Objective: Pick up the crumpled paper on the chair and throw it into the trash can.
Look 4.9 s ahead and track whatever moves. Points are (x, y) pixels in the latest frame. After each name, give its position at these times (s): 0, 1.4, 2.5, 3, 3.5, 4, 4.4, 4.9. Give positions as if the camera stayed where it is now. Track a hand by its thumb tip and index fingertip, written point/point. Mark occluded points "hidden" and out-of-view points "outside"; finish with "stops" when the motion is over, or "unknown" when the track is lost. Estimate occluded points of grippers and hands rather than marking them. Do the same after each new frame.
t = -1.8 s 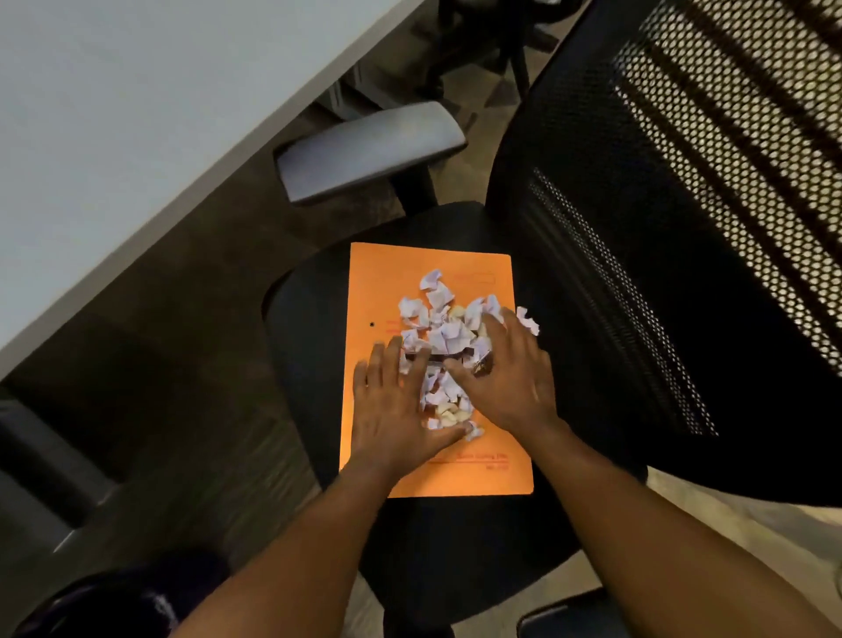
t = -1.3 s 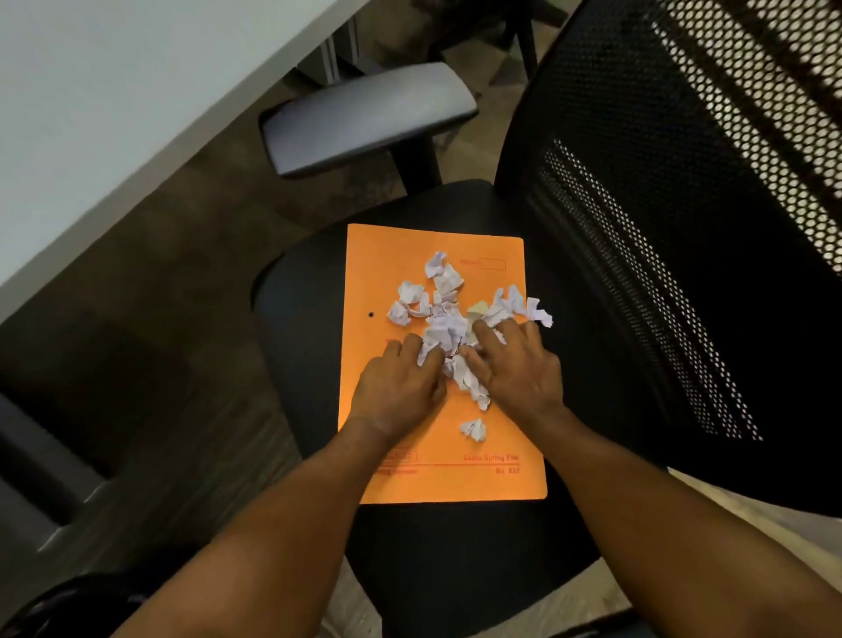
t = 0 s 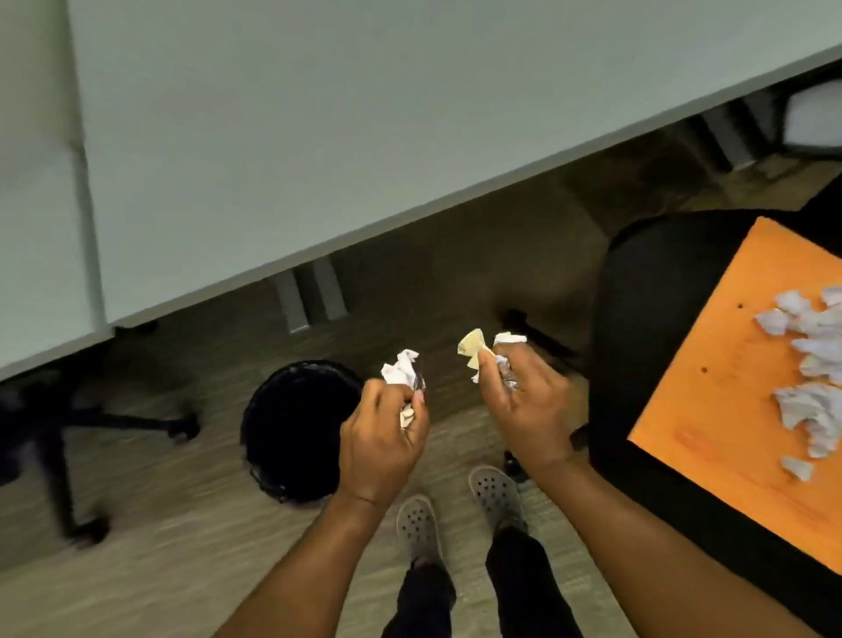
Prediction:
crumpled paper scraps with foil: (403, 380) (282, 441) hidden hidden hidden hidden hidden hidden
white and yellow crumpled paper scraps: (492, 355) (302, 452) hidden hidden hidden hidden hidden hidden
handful of crumpled white paper: (797, 317) (797, 317) (797, 317) (797, 317) (790, 332) (776, 352) (741, 364) (690, 324)
handful of crumpled white paper: (813, 410) (813, 410) (813, 410) (813, 410) (813, 410) (799, 428) (799, 414) (825, 353)
left hand: (415, 392)/(405, 403) (292, 463)/(277, 446) (665, 455)/(664, 379) (805, 380)/(827, 307) (796, 361)/(802, 332) (793, 396)/(764, 373) (801, 372)/(752, 372) (689, 279)/(708, 308)
right hand: (488, 353)/(492, 359) (305, 454)/(318, 423) (799, 435)/outside outside outside (768, 425)/(786, 403) (819, 401)/(816, 418) (839, 334)/(814, 368)

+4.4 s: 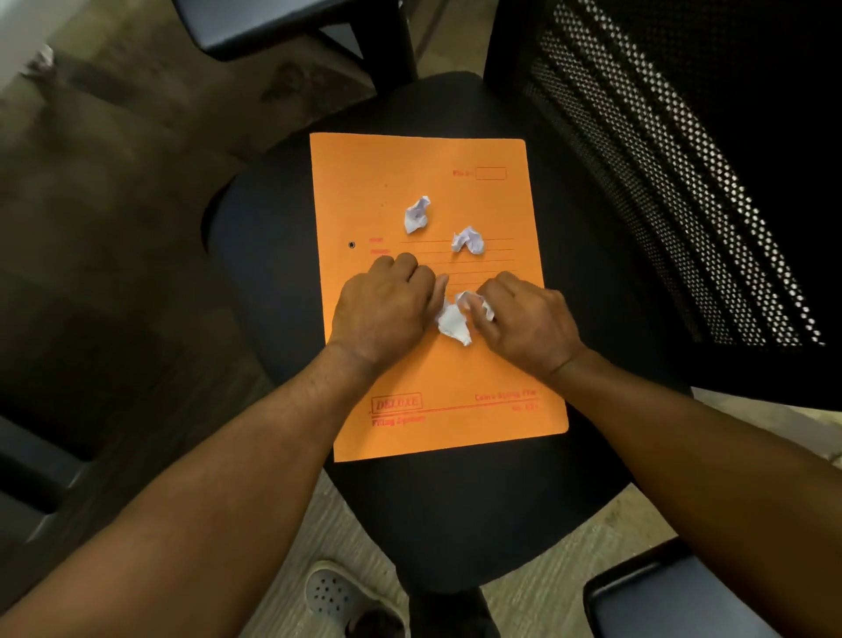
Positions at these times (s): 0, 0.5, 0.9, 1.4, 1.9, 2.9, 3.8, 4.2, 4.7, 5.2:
handful of crumpled white paper: (405, 292) (307, 299) (68, 535) outside hidden hidden hidden hidden hidden hidden
handful of crumpled white paper: (466, 316) (410, 267) (47, 487) outside outside hidden hidden hidden hidden hidden
small white paper scraps: hidden hidden (405, 359) (405, 359) (405, 359) (405, 359) (451, 319) (406, 353) (43, 501) outside
small crumpled white paper bits: (442, 229) (442, 229) (442, 229) (442, 229) (442, 229) (442, 229) (442, 229) (471, 258) (203, 324) outside
left hand: (440, 275)/(412, 297) (252, 259)/(284, 285) outside/(33, 558) outside outside outside (478, 335)/(447, 280) (421, 340)/(396, 352) (15, 435)/(72, 459) outside
right hand: (474, 290)/(489, 300) (411, 235)/(413, 287) (40, 459)/(77, 483) outside outside outside/(76, 554) (425, 215)/(419, 173) (428, 243)/(461, 258) (104, 280)/(195, 343) outside

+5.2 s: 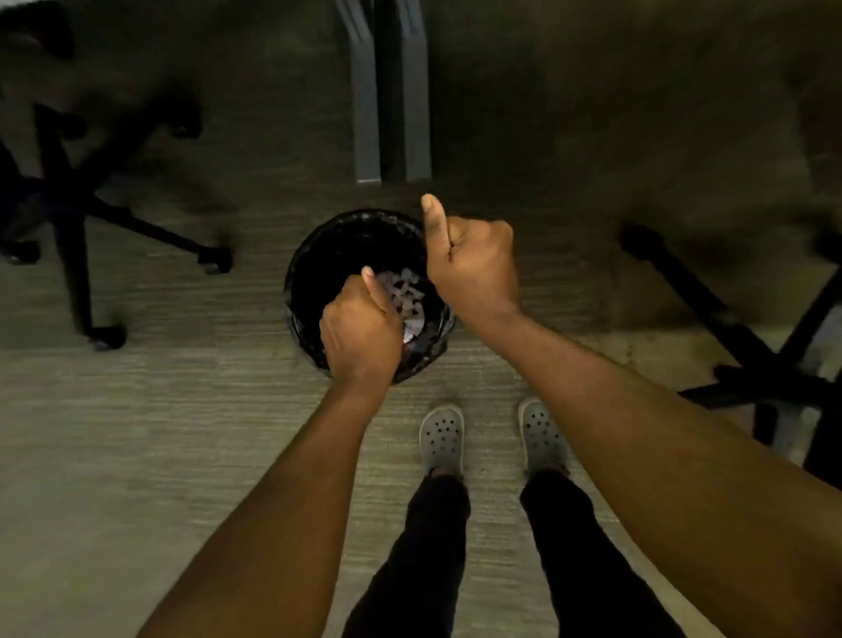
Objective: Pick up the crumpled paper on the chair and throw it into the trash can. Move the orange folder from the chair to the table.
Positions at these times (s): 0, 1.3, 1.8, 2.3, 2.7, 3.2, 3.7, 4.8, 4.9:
left hand: (363, 270)/(373, 303) (376, 317)/(371, 315) (777, 367)/(758, 293) outside outside unknown
right hand: (428, 201)/(447, 266) (403, 294)/(422, 267) (841, 331)/outside outside outside outside unknown

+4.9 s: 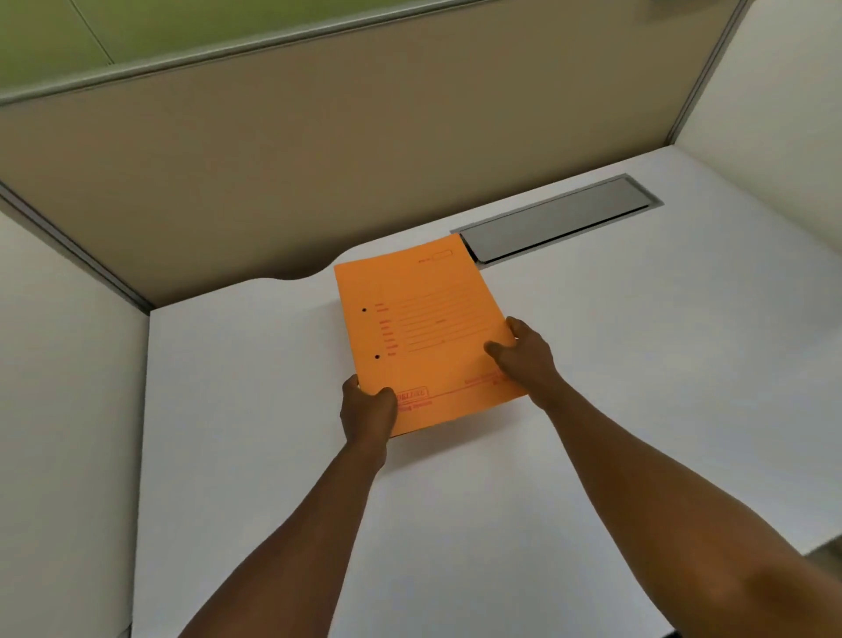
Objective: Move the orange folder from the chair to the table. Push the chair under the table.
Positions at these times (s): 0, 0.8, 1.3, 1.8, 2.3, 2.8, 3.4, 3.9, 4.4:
orange folder: (426, 333) (415, 313) (416, 302) stops
left hand: (385, 397)/(373, 374) (411, 385)/(372, 359) (399, 404)/(360, 373) (400, 565)/(356, 503) outside unknown
right hand: (488, 342)/(511, 318) (455, 348)/(474, 319) (459, 377)/(479, 343) (455, 534)/(475, 472) outside outside unknown

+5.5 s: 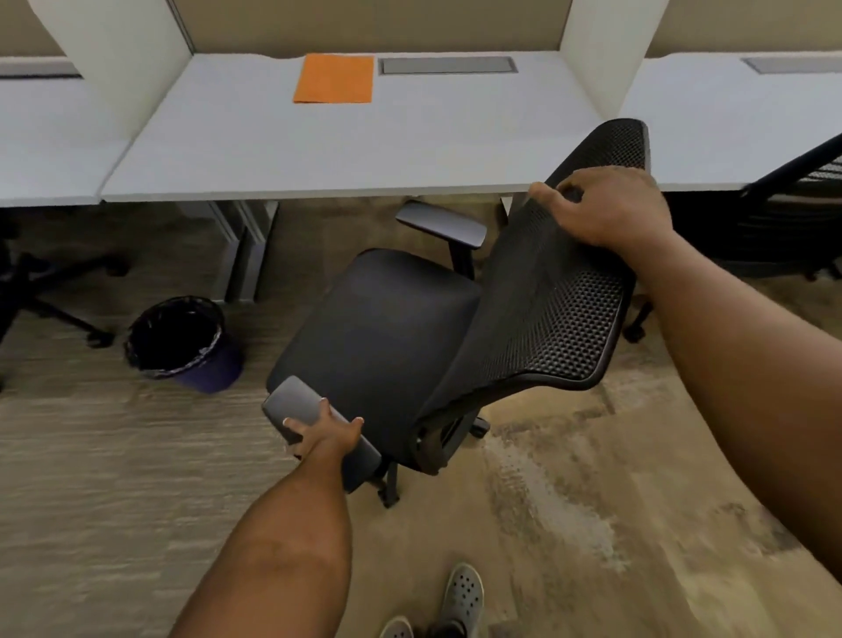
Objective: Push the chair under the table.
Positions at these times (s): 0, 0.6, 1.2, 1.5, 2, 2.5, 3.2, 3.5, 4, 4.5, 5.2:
black mesh office chair: (454, 349) (449, 365) (436, 433) (394, 502) (338, 559) (326, 500) (324, 323) (325, 243) (329, 170) (327, 148) (324, 149)
left hand: (361, 417)/(322, 396) (342, 434)/(307, 405) (302, 437)/(275, 422) (278, 374)/(281, 371) (206, 454)/(195, 454) (171, 381)/(155, 309) (214, 206)/(176, 145) (233, 139)/(204, 95) (252, 89)/(222, 48) (253, 61)/(226, 28) (246, 58)/(221, 29)
right hand: (534, 183)/(563, 195) (532, 238)/(590, 229) (482, 308)/(567, 302) (426, 395)/(512, 370) (436, 416)/(498, 408) (471, 319)/(500, 291) (423, 184)/(473, 134) (403, 125)/(442, 92) (390, 77)/(422, 54) (384, 51)/(416, 35) (378, 44)/(409, 31)

